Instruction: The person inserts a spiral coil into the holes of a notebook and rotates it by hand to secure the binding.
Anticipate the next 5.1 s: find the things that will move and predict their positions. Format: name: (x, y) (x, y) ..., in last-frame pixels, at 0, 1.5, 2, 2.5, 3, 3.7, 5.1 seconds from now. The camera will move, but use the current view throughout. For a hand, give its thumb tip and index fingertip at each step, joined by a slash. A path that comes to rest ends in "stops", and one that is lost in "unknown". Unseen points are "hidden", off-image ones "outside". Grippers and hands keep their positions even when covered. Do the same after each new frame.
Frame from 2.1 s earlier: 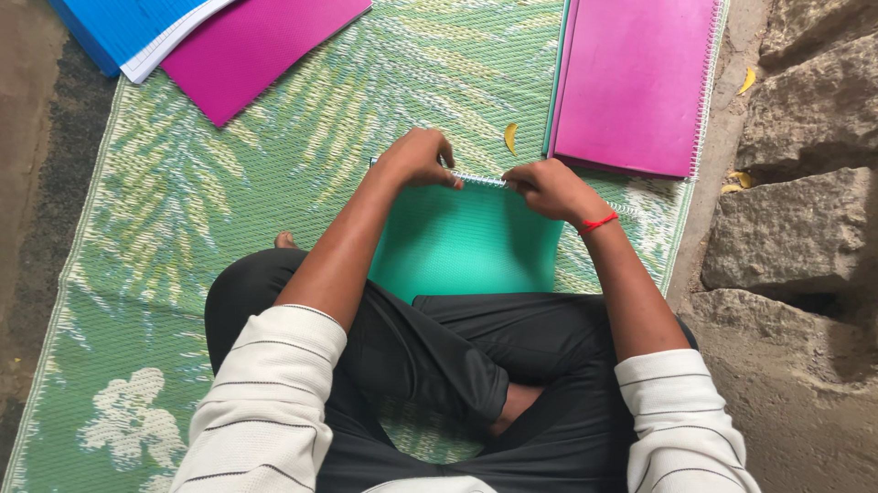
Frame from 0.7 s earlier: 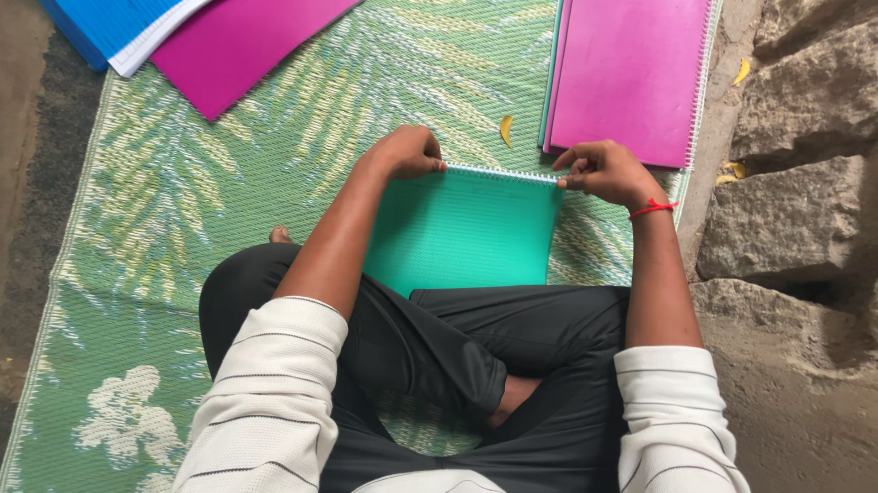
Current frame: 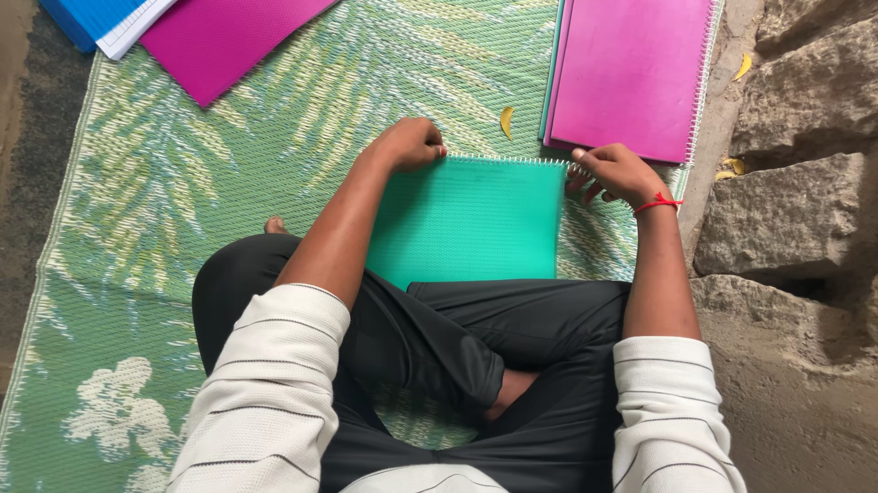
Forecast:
left hand: (443, 152)/(441, 149) (429, 148)/(427, 142) (434, 153)/(430, 143) (427, 160)/(426, 147) (424, 163)/(418, 145) (433, 155)/(426, 146) (425, 149)/(429, 143)
right hand: (575, 156)/(573, 178) (565, 173)/(567, 173) (561, 174)/(566, 169) (562, 163)/(566, 163) (562, 165)/(562, 155) (563, 169)/(568, 180) (566, 170)/(570, 175)

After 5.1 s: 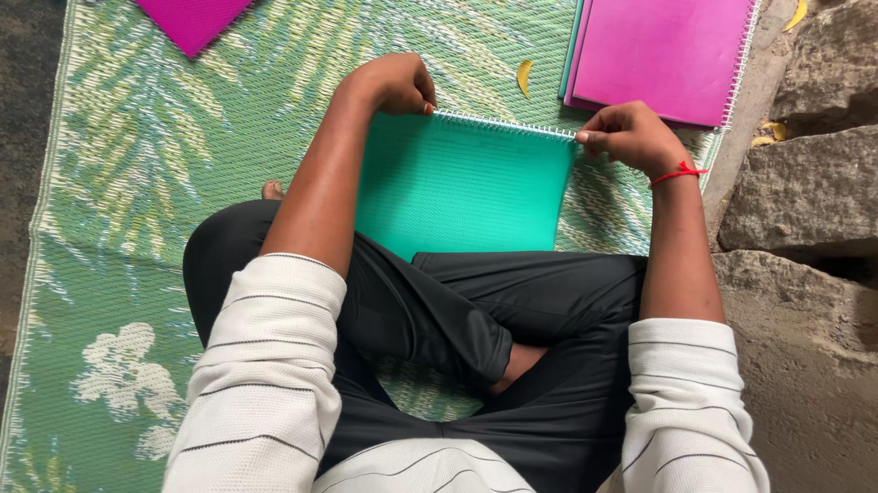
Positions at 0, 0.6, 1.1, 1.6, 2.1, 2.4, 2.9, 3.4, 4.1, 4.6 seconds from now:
white spiral coil: (542, 130) (544, 131) (531, 133) (541, 137) (540, 128) (537, 134) (534, 139) (532, 139) (533, 131) (522, 133)
left hand: (428, 112)/(433, 105) (437, 122)/(425, 109) (563, 128)/(558, 104) (663, 283)/(661, 263) (651, 282)/(652, 259) (655, 285)/(653, 262) (655, 289)/(647, 271) (651, 275)/(639, 254) (453, 120)/(464, 92) (420, 115)/(432, 116)
right hand: (579, 137)/(583, 142) (577, 135)/(579, 143) (530, 115)/(548, 104) (529, 116)/(546, 126) (526, 115)/(546, 123) (526, 116)/(546, 124) (524, 119)/(542, 125) (524, 117)/(543, 126) (544, 139)/(544, 134) (540, 144)/(535, 131)

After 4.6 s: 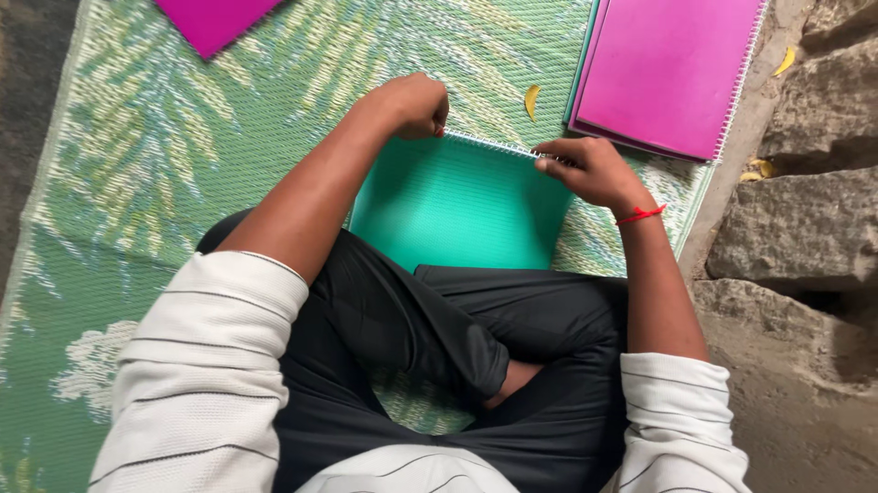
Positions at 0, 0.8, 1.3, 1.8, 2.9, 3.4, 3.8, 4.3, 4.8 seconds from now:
left hand: (426, 130)/(438, 132) (431, 132)/(438, 129) (445, 151)/(436, 136) (452, 139)/(437, 130) (453, 139)/(448, 133) (437, 145)/(440, 139) (437, 151)/(437, 132) (450, 130)/(431, 127) (446, 138)/(433, 128)
right hand: (542, 165)/(539, 153) (537, 153)/(541, 155) (533, 170)/(545, 156) (531, 154)/(531, 152) (529, 151)/(529, 154) (516, 176)/(528, 158) (515, 160)/(522, 153) (517, 146)/(534, 164) (511, 160)/(517, 152)

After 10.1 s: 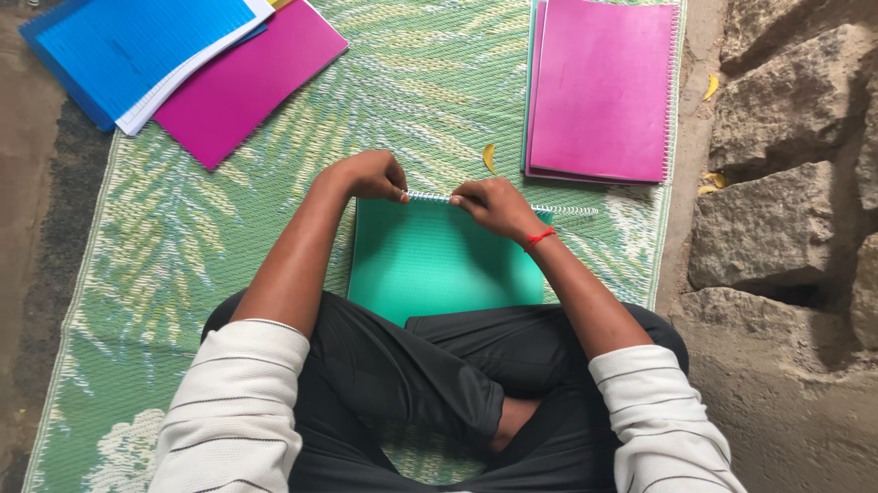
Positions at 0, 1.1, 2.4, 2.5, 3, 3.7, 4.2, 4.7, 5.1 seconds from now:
right hand: (451, 201)/(452, 199) (451, 198)/(451, 198) (451, 197)/(453, 197) (452, 196)/(452, 196) (453, 200)/(457, 194) (455, 197)/(457, 192) (477, 195)/(496, 202) (468, 198)/(480, 196) (468, 203)/(475, 194)

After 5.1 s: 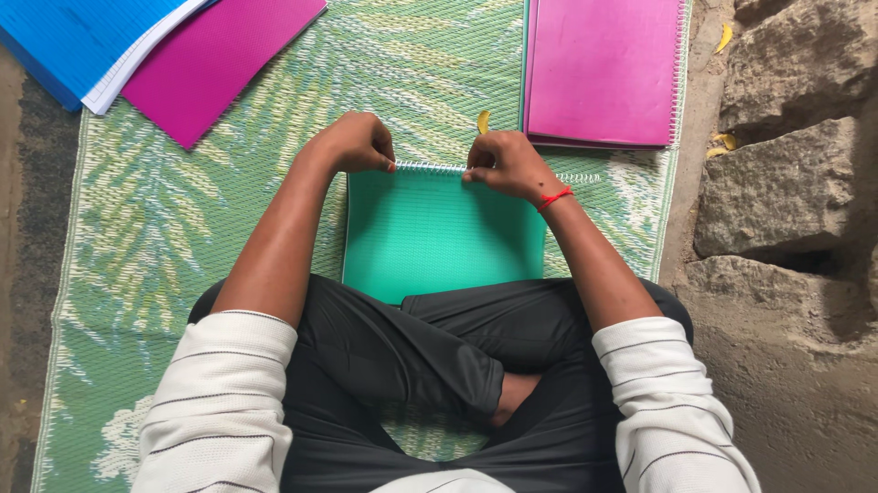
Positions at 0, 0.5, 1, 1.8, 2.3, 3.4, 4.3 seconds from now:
right hand: (466, 177)/(474, 167) (458, 176)/(463, 169) (456, 176)/(462, 168) (453, 174)/(454, 166) (451, 179)/(454, 167) (443, 170)/(451, 172) (444, 178)/(458, 168)

